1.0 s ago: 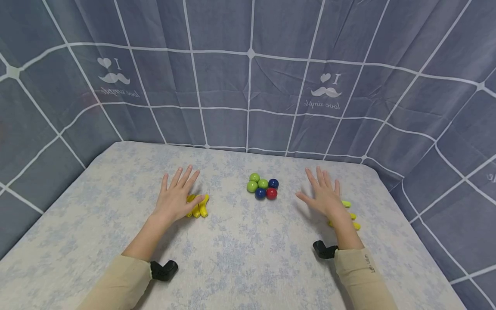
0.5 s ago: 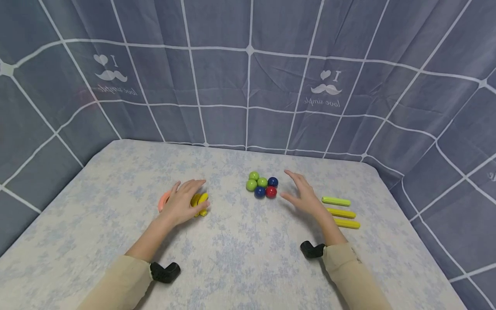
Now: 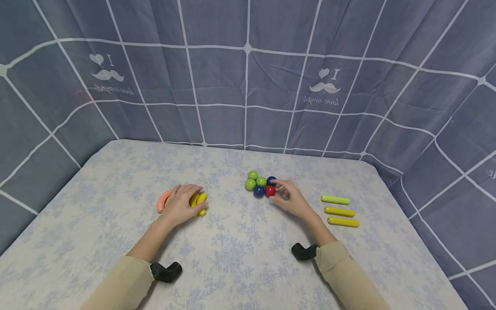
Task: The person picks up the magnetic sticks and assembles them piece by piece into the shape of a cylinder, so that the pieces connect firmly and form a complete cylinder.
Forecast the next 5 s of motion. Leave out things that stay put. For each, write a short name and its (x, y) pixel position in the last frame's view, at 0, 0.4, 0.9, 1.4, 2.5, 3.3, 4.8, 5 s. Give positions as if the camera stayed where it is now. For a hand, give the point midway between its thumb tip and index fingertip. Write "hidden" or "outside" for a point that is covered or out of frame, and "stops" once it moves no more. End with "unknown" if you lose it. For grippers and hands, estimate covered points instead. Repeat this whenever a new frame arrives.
yellow curved magnetic stick: (201, 203) (201, 203) (204, 204) (205, 203) (229, 208) (240, 218) (246, 229) (245, 224)
red magnetic ball: (270, 191) (270, 191) (272, 191) (272, 192) (270, 199) (255, 209) (239, 211) (236, 210)
left hand: (202, 196) (203, 199) (206, 201) (206, 201) (230, 207) (241, 217) (237, 210) (237, 209)
right hand: (269, 190) (267, 191) (268, 191) (269, 192) (268, 200) (253, 210) (244, 219) (242, 225)

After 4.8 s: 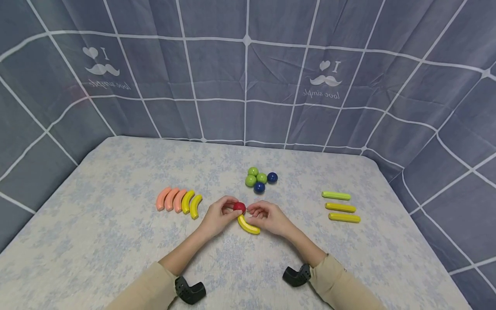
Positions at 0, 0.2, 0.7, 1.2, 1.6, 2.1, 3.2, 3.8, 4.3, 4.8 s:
yellow curved magnetic stick: (247, 226) (247, 222) (252, 217) (257, 215) stops
yellow curved magnetic stick: (195, 207) (195, 207) (195, 207) (195, 207) (195, 206) (195, 204) (224, 202) (228, 203) stops
red magnetic ball: (239, 208) (237, 207) (235, 209) (238, 216) stops
left hand: (238, 207) (238, 206) (236, 210) (241, 218) (217, 205) (199, 201) (224, 198) (227, 199) stops

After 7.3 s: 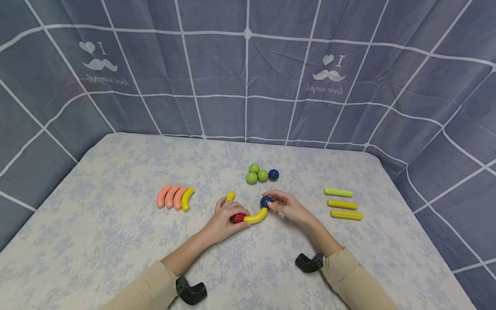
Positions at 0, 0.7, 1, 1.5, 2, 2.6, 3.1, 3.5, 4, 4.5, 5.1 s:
yellow curved magnetic stick: (257, 218) (256, 222) (256, 222) (256, 222) (256, 222) (256, 222) (256, 222) (258, 225) (258, 226) (264, 213) (259, 202)
yellow curved magnetic stick: (229, 198) (228, 200) (229, 201) (232, 200) (232, 202) (232, 204) (232, 207) (231, 208) (231, 219) (242, 229) (247, 229)
red magnetic ball: (237, 218) (237, 221) (237, 221) (237, 221) (237, 221) (237, 221) (237, 221) (237, 221) (243, 229) (261, 227) (264, 217)
blue magnetic ball: (266, 202) (266, 204) (266, 205) (265, 207) (265, 207) (265, 207) (265, 207) (264, 208) (263, 205) (252, 197) (244, 196)
blue magnetic ball: (274, 175) (274, 175) (274, 175) (274, 175) (275, 175) (249, 188) (242, 194) (240, 196) (235, 200) (230, 212) (230, 218)
left hand: (248, 222) (232, 197) (230, 199) (231, 198) (232, 200) (232, 200) (233, 203) (232, 200) (233, 201) (233, 215) (236, 222)
right hand: (263, 200) (263, 203) (263, 204) (275, 175) (273, 173) (248, 187) (241, 193) (255, 199) (258, 206) (256, 199) (257, 212)

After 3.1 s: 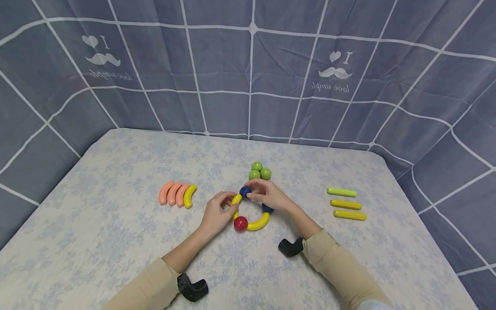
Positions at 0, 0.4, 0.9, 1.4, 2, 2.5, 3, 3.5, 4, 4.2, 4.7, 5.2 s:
yellow curved magnetic stick: (260, 224) (260, 224) (261, 225) (267, 211) (262, 200) (258, 196) stops
yellow curved magnetic stick: (235, 205) (233, 205) (234, 218) (247, 227) (252, 225) (256, 221) stops
yellow curved magnetic stick: (188, 196) (188, 196) (188, 196) (188, 196) (188, 196) (188, 196) (188, 197) (192, 195) (211, 194) (220, 200) (225, 204) (229, 201)
red magnetic ball: (241, 224) (241, 224) (247, 228) (264, 226) (267, 217) (268, 209) stops
blue magnetic ball: (267, 208) (267, 207) (266, 203) (256, 196) (248, 193) (242, 191) stops
blue magnetic ball: (245, 192) (243, 194) (237, 198) (233, 210) (234, 215) stops
left hand: (235, 201) (235, 198) (236, 199) (236, 214) (239, 220) (219, 202) (190, 199) (194, 202) (214, 202) (223, 205) (226, 198) (228, 195)
right hand: (244, 191) (257, 198) (261, 205) (259, 197) (260, 211) (261, 207) stops

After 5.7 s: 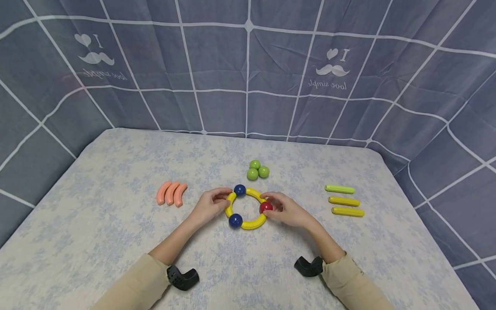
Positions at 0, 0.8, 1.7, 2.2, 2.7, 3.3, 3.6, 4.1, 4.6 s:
yellow curved magnetic stick: (256, 194) (256, 194) (256, 194) (256, 194) (256, 194) (252, 199) (247, 198) (242, 198) (242, 198)
yellow curved magnetic stick: (255, 224) (255, 224) (255, 224) (255, 224) (255, 224) (274, 218) (273, 206) (269, 200) (269, 200)
yellow curved magnetic stick: (229, 204) (234, 209) (233, 215) (233, 216) (233, 215) (246, 228) (255, 229) stops
red magnetic ball: (266, 208) (270, 212) (270, 212) (270, 212) (270, 212) (267, 200) (259, 193) (254, 192) (254, 192)
blue magnetic ball: (239, 190) (239, 190) (239, 190) (239, 190) (239, 190) (237, 209) (239, 214) stops
blue magnetic ball: (236, 221) (236, 221) (236, 221) (236, 221) (236, 221) (265, 231) (274, 222) (273, 217) (273, 217)
light green straight magnetic stick: (339, 189) (339, 189) (332, 181) (280, 196) (275, 200) (273, 188) (264, 180) (257, 179) (257, 179)
left hand: (229, 197) (233, 200) (235, 204) (235, 204) (234, 204) (237, 207) (240, 216) stops

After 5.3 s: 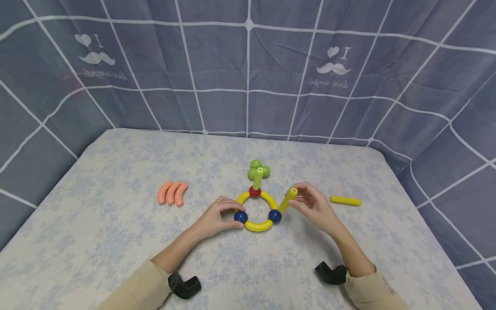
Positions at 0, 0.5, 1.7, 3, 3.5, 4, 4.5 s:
yellow curved magnetic stick: (243, 198) (243, 198) (244, 222) (248, 224) (248, 224) (248, 224) (269, 228)
yellow curved magnetic stick: (270, 200) (270, 200) (250, 192) (252, 193) (252, 193) (252, 193) (251, 201)
yellow curved magnetic stick: (259, 227) (259, 227) (273, 209) (273, 204) (273, 204) (273, 204) (279, 199)
red magnetic ball: (255, 192) (255, 192) (236, 204) (238, 207) (239, 206) (239, 206) (251, 219)
blue magnetic ball: (241, 217) (241, 217) (264, 223) (267, 224) (267, 224) (267, 224) (285, 217)
blue magnetic ball: (275, 216) (275, 216) (264, 193) stops
light green straight magnetic stick: (258, 178) (258, 178) (238, 191) (241, 193) (241, 193) (241, 193) (255, 205)
yellow straight magnetic stick: (288, 200) (281, 203) (267, 179) stops
yellow straight magnetic stick: (346, 201) (346, 201) (346, 201) (324, 189) (278, 209) (274, 211) (292, 205)
left hand: (242, 219) (240, 219) (236, 204) (237, 207) (238, 205) (237, 205) (246, 218)
right hand: (289, 197) (275, 208) (265, 191) (321, 191) (278, 207) (268, 216) (281, 218)

